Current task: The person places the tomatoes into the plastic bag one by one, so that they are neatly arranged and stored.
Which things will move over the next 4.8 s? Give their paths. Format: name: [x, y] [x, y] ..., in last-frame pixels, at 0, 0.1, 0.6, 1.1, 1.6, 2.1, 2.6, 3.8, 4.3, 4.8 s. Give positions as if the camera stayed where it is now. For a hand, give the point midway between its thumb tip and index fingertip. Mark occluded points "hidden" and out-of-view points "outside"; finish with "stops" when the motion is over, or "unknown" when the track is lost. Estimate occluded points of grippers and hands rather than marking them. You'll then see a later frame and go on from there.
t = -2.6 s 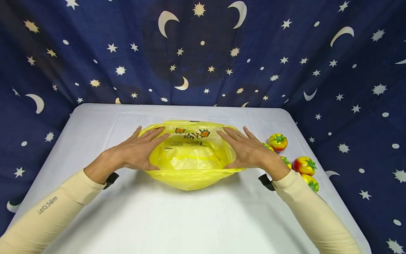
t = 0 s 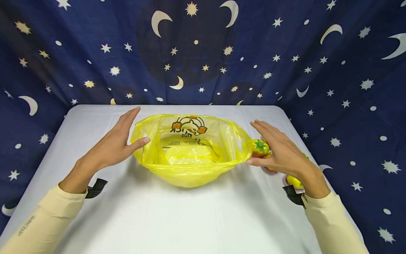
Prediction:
yellow-red tomato: [295, 181] [295, 181] [295, 181] [295, 181] [295, 181] [296, 180] [296, 183] [263, 137] [232, 127] [196, 132]
right hand: [257, 143] [262, 145] [280, 156] [292, 168] [302, 172] [301, 173] [301, 175] [264, 129] [234, 121] [198, 127]

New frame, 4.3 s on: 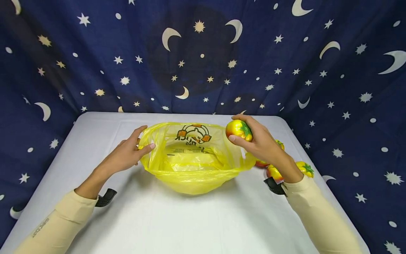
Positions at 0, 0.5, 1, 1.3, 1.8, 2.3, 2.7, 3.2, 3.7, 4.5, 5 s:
yellow-red tomato: [239, 132] [205, 136] [180, 141] [174, 150] [170, 159] [171, 162] [172, 164] [172, 164] [178, 163] stops
right hand: [239, 128] [204, 133] [179, 139] [171, 149] [169, 160] [170, 163] [171, 166] [171, 165] [170, 154] [183, 149] [205, 148]

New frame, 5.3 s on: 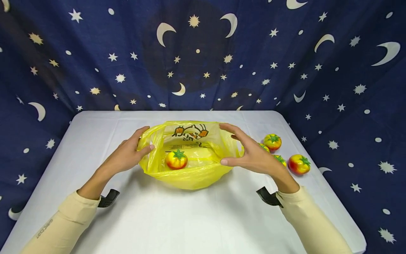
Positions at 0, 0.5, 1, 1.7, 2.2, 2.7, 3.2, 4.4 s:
yellow-red tomato: [299, 165] [299, 165] [299, 165] [299, 165] [299, 165] [299, 165] [299, 165] [295, 142]
right hand: [228, 143] [280, 144] [310, 148] [324, 155] [316, 155] [311, 153] [304, 154] [298, 133]

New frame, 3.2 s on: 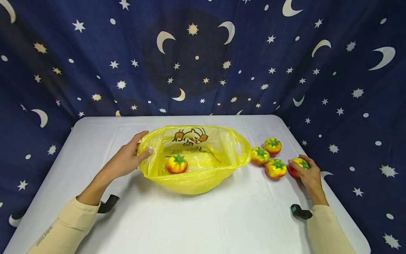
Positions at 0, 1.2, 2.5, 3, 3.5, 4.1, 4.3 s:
yellow-red tomato: [299, 168] [294, 145] [212, 114] [193, 123] [192, 127] [186, 122] [186, 131]
right hand: [304, 158] [298, 136] [211, 108] [191, 119] [189, 123] [183, 118] [183, 128]

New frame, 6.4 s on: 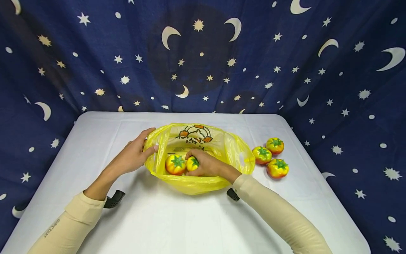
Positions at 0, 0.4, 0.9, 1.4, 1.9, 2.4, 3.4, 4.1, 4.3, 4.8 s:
yellow-red tomato: [277, 169] [277, 169] [277, 169] [277, 169] [277, 169] [277, 169] [278, 169] [281, 169] [287, 165] [281, 150]
right hand: [193, 168] [192, 168] [193, 160] [229, 134] [294, 136] [295, 161] [283, 163] [287, 160] [292, 157] [281, 145]

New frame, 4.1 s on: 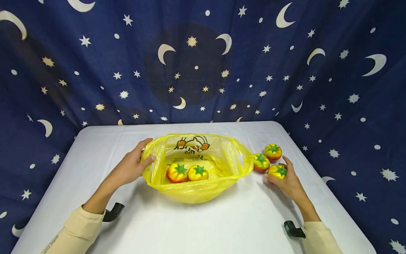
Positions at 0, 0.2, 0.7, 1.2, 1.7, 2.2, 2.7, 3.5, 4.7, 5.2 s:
yellow-red tomato: [278, 174] [283, 169] [275, 154] [255, 141] [234, 135] [201, 131] [184, 132] [175, 144] [172, 151] [172, 155]
right hand: [284, 165] [289, 161] [276, 149] [255, 137] [233, 133] [200, 130] [182, 133] [172, 145] [172, 152] [172, 155]

